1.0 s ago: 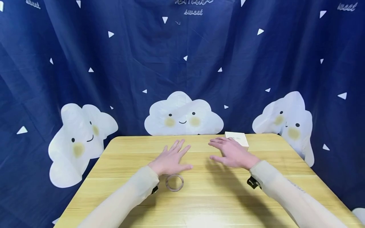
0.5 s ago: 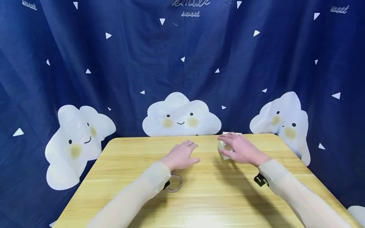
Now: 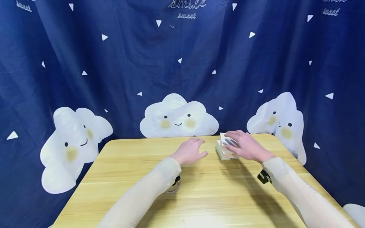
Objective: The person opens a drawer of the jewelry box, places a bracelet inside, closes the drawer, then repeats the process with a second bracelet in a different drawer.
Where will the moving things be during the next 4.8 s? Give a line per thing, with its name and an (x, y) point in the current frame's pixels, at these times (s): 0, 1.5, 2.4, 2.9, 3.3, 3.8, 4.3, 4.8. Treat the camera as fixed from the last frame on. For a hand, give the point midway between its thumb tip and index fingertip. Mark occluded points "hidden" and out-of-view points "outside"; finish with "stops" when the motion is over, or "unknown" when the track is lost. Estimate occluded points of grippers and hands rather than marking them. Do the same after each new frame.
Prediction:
pale pink jewelry box with drawer: (229, 141) (230, 141) (230, 142) (230, 142) (230, 142) (229, 142) (226, 141) (218, 140)
left hand: (205, 147) (223, 144) (225, 146) (224, 146) (224, 146) (223, 145) (219, 145) (211, 144)
right hand: (225, 141) (229, 145) (232, 145) (232, 145) (232, 145) (231, 145) (229, 144) (220, 143)

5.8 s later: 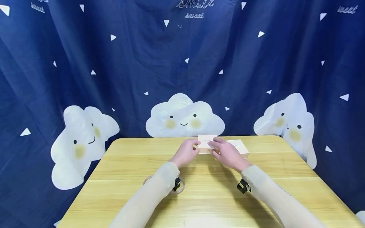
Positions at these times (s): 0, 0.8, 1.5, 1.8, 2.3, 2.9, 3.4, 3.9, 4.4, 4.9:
pale pink jewelry box with drawer: (207, 144) (200, 150) (195, 153) stops
left hand: (200, 148) (192, 154) (186, 157) (185, 156) (185, 157) (185, 157) (187, 155) stops
right hand: (209, 147) (203, 152) (198, 155) (197, 155) (197, 156) (197, 156) (197, 156) (197, 156) (199, 158) (199, 158)

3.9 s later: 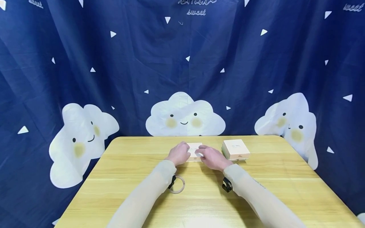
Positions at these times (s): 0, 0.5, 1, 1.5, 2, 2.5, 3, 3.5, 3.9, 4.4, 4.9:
right hand: (197, 156) (199, 158) (199, 158) (197, 162) (198, 161) (197, 162) (197, 164) (197, 167) (197, 169) (198, 172) (198, 173)

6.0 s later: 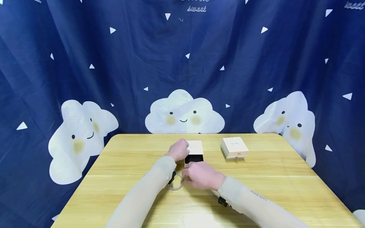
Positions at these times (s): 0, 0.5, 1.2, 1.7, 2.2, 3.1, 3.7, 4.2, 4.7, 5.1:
translucent pink bangle bracelet: (175, 181) (175, 181) (175, 181) (175, 182) (177, 182) (184, 184) (189, 175) (194, 165) (196, 162) (195, 160)
right hand: (185, 180) (183, 185) (181, 187) (181, 188) (182, 188) (189, 189) (194, 180) (199, 171) (200, 167) (199, 166)

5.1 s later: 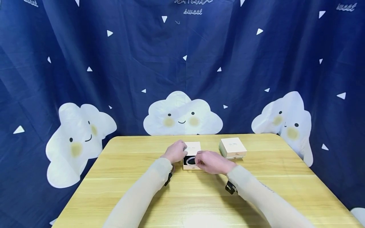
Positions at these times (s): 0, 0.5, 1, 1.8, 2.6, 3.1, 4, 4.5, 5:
left hand: (186, 151) (185, 151) (185, 151) (185, 151) (185, 150) (188, 153) (186, 157) (185, 159) (185, 154)
right hand: (197, 166) (196, 164) (195, 164) (195, 165) (193, 161) (193, 159) (197, 159) (197, 158) (198, 156)

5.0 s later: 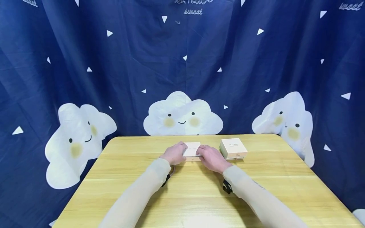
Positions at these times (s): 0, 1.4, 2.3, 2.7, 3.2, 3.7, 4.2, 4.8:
pale pink jewelry box with drawer: (192, 151) (191, 152) (188, 151) (180, 148) (167, 148) (154, 148) (145, 150) (139, 153)
left hand: (185, 154) (186, 155) (183, 152) (174, 150) (161, 150) (148, 151) (137, 152) (130, 153)
right hand: (198, 157) (194, 152) (190, 151) (182, 147) (168, 147) (156, 149) (147, 151) (140, 153)

